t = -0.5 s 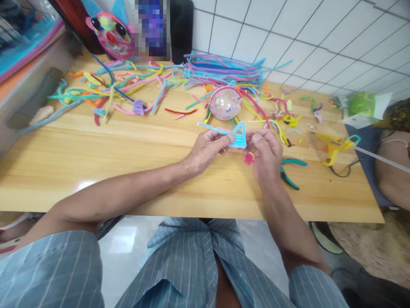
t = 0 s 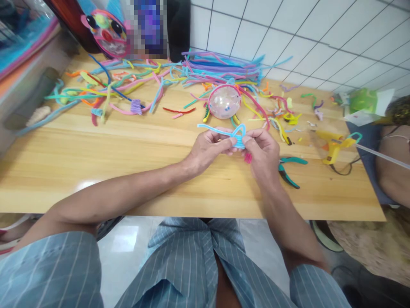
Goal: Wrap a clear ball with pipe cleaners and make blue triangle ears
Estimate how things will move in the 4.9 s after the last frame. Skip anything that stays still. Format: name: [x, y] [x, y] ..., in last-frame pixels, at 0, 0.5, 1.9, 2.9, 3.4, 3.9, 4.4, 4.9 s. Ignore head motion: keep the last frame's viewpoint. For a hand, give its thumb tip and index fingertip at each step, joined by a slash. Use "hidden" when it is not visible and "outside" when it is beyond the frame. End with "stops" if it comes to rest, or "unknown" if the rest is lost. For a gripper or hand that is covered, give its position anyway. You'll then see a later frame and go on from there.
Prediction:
left hand: [244, 140]/[235, 136] [243, 139]/[232, 139] [234, 145]/[238, 146] [240, 134]/[229, 149] [241, 140]/[232, 147] [240, 136]/[230, 144] [235, 128]/[229, 142] [242, 137]/[233, 142]
right hand: [241, 135]/[244, 139] [237, 138]/[242, 140] [237, 141]/[241, 141] [230, 140]/[238, 141] [229, 142]/[239, 140] [232, 141]/[238, 137] [238, 138]/[244, 140] [240, 134]/[242, 139]

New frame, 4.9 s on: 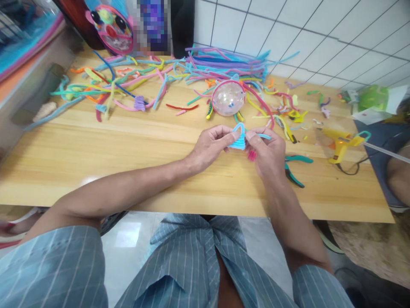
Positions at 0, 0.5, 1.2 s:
right hand: [244, 131]/[246, 136] [242, 133]/[246, 137] [236, 135]/[241, 136]

